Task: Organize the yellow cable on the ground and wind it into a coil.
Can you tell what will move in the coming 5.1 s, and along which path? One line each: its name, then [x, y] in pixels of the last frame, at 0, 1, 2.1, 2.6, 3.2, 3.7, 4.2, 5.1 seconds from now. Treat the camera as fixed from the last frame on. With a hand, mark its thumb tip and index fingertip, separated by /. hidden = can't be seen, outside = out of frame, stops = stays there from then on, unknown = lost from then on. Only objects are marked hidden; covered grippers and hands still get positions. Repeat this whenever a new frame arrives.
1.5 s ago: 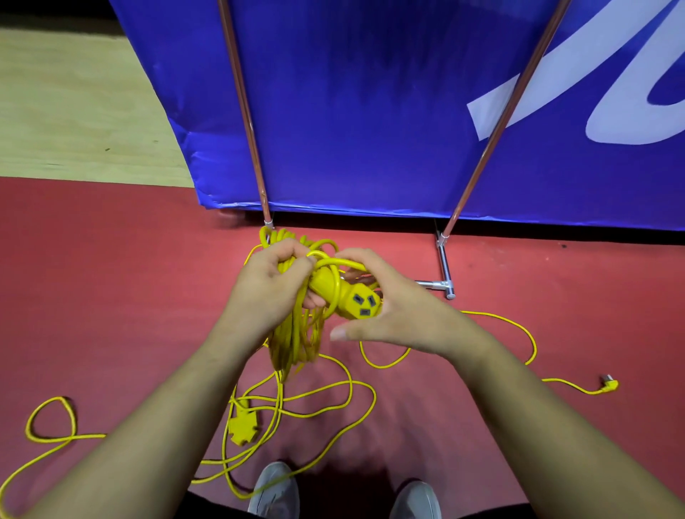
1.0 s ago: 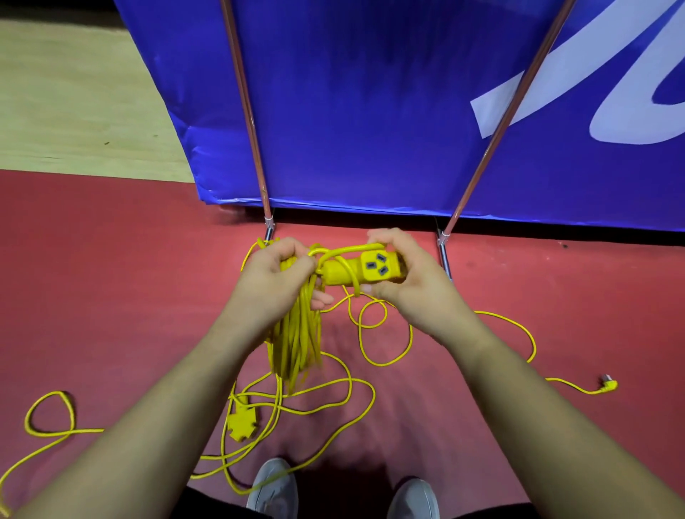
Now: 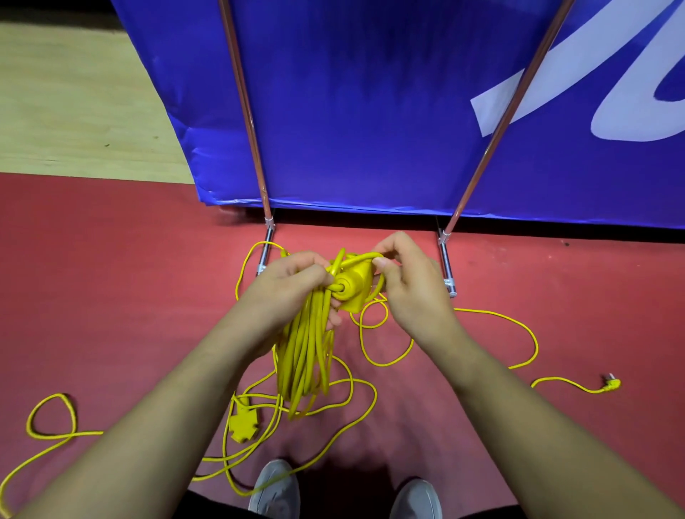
coiled yellow extension cable: [310, 326] [308, 310] [324, 321] [328, 296] [330, 295] [330, 328] [321, 316] [313, 313]
left hand: [330, 279]/[336, 282] [314, 272]/[323, 272] [344, 290]/[347, 287] [346, 253]/[339, 282] [339, 257]/[332, 278] [341, 264]/[344, 282] [334, 249]/[338, 272] [340, 239]/[339, 277]
right hand: [380, 257]/[376, 257] [371, 248]/[359, 251] [393, 232]/[396, 252] [384, 243]/[383, 254] [353, 243]/[343, 276] [370, 256]/[360, 246] [375, 256]/[367, 229] [370, 257]/[358, 253]

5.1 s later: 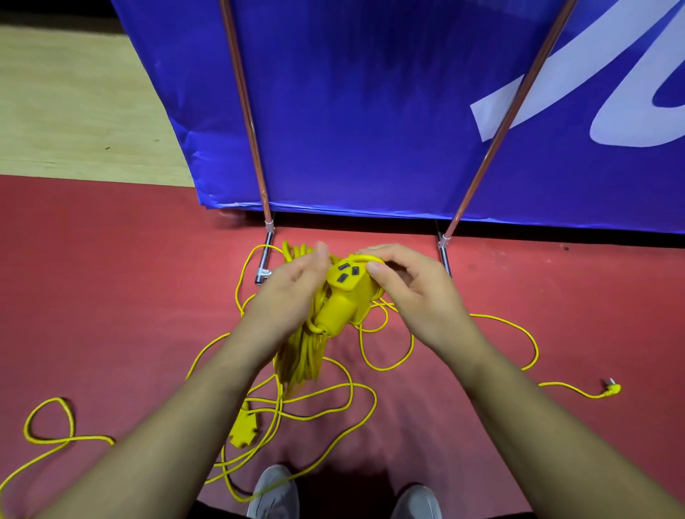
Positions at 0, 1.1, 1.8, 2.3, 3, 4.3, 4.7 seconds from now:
coiled yellow extension cable: [314, 319] [338, 305] [315, 340] [313, 324] [310, 337] [307, 261] [325, 312]
left hand: [341, 245]/[339, 283] [378, 338]/[353, 301] [349, 287]/[341, 300] [341, 251]/[344, 273] [335, 304]/[335, 279] [324, 263]/[319, 223] [339, 281]/[339, 241]
right hand: [371, 262]/[358, 258] [384, 277]/[378, 281] [385, 246]/[375, 246] [390, 261]/[384, 257] [411, 265]/[401, 241] [391, 328]/[412, 267] [383, 342]/[386, 342]

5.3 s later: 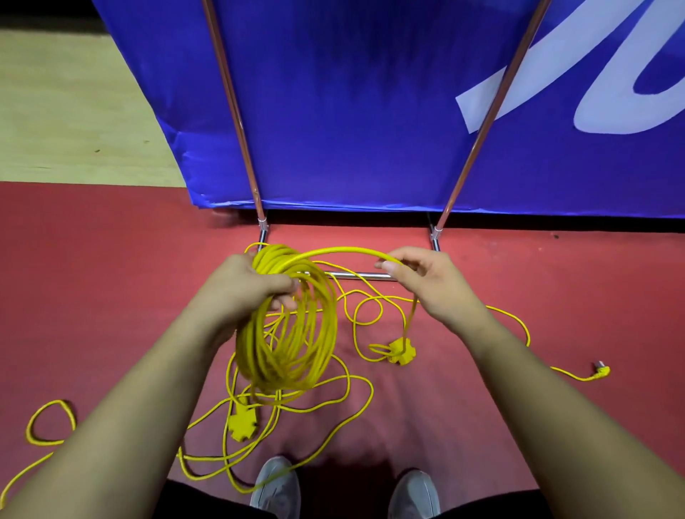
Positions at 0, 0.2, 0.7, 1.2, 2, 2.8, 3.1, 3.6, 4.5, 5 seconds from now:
coiled yellow extension cable: [287, 321] [305, 318] [305, 274] [277, 288] [287, 302] [284, 285] [269, 286] [279, 313] [287, 302] [300, 289]
left hand: [297, 284]/[292, 286] [316, 272]/[318, 279] [280, 228]/[290, 222] [309, 269]/[316, 274] [305, 268]/[292, 277] [271, 248]/[268, 255] [276, 253]/[290, 263] [303, 294]/[319, 293] [320, 298]/[298, 296] [318, 298]/[300, 308]
right hand: [383, 265]/[378, 270] [389, 262]/[385, 271] [392, 330]/[402, 339] [361, 351]/[366, 356] [341, 352]/[328, 327] [341, 312]/[353, 307] [363, 289]/[363, 296] [322, 279]/[317, 283] [388, 273]/[381, 277] [358, 297]/[371, 318]

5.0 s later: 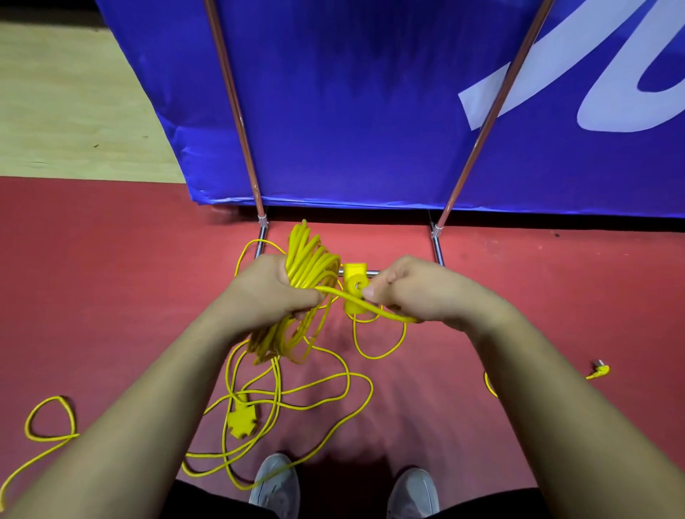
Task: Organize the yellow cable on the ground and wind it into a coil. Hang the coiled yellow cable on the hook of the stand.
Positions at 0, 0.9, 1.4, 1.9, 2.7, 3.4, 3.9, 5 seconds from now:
coiled yellow extension cable: [302, 287] [309, 285] [295, 280] [295, 291] [330, 363] [324, 365] [323, 348] [366, 242]
left hand: [320, 296]/[301, 306] [317, 292]/[324, 281] [305, 288]/[286, 284] [311, 285]/[316, 262] [334, 315]/[335, 301] [330, 344]/[350, 328] [340, 341]/[350, 284] [527, 127]/[514, 100]
right hand: [360, 295]/[373, 316] [339, 257]/[321, 289] [335, 285]/[342, 281] [320, 288]/[322, 280] [350, 339]/[335, 274] [361, 267]/[325, 314] [383, 258]/[383, 260] [514, 145]/[531, 112]

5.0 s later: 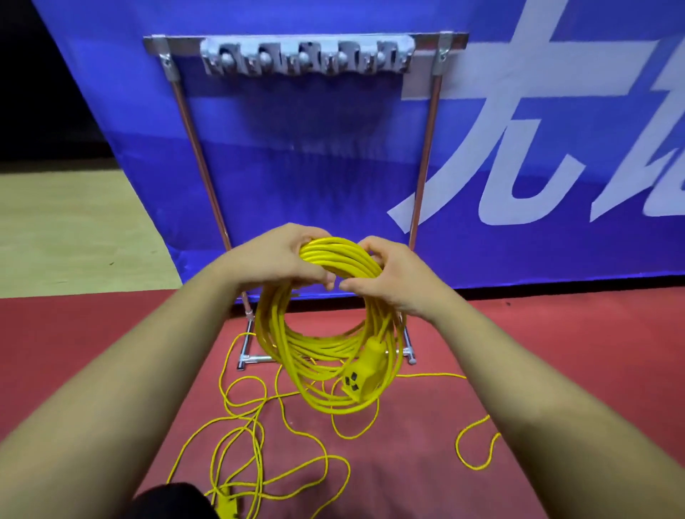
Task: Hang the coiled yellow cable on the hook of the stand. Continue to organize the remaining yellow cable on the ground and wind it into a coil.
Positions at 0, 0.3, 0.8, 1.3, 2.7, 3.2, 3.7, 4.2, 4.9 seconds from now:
coiled yellow extension cable: [332, 326] [348, 271] [291, 222] [257, 124] [261, 127] [254, 146] stops
loose yellow extension cable: [260, 439] [260, 439] [260, 439] [260, 439] [260, 439] [260, 439] [260, 439] [260, 439] [270, 386]
left hand: [337, 280]/[334, 267] [323, 227]/[318, 207] [222, 128]/[224, 78] [174, 32]/outside [205, 54]/[199, 53] [187, 128]/[187, 123] [252, 346]/[251, 351] [260, 420]/[261, 423] [282, 396]/[288, 399]
right hand: [340, 285]/[352, 266] [354, 194]/[363, 180] [290, 136]/[278, 80] [242, 33]/outside [272, 75]/[266, 72] [283, 144]/[297, 129] [320, 342]/[332, 335] [309, 432]/[320, 425] [290, 433]/[287, 430]

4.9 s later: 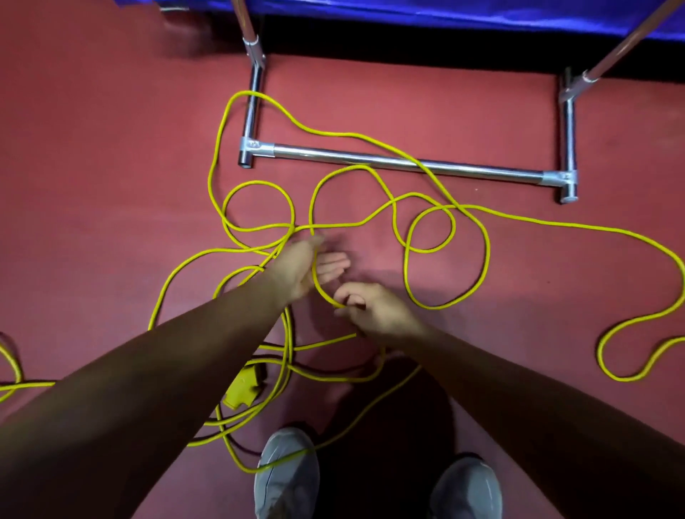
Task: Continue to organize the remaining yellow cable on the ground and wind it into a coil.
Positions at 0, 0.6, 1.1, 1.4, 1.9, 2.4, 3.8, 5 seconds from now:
loose yellow extension cable: [318, 280] [473, 387] hidden hidden hidden hidden hidden hidden
right hand: [341, 310]/[337, 309] outside unknown

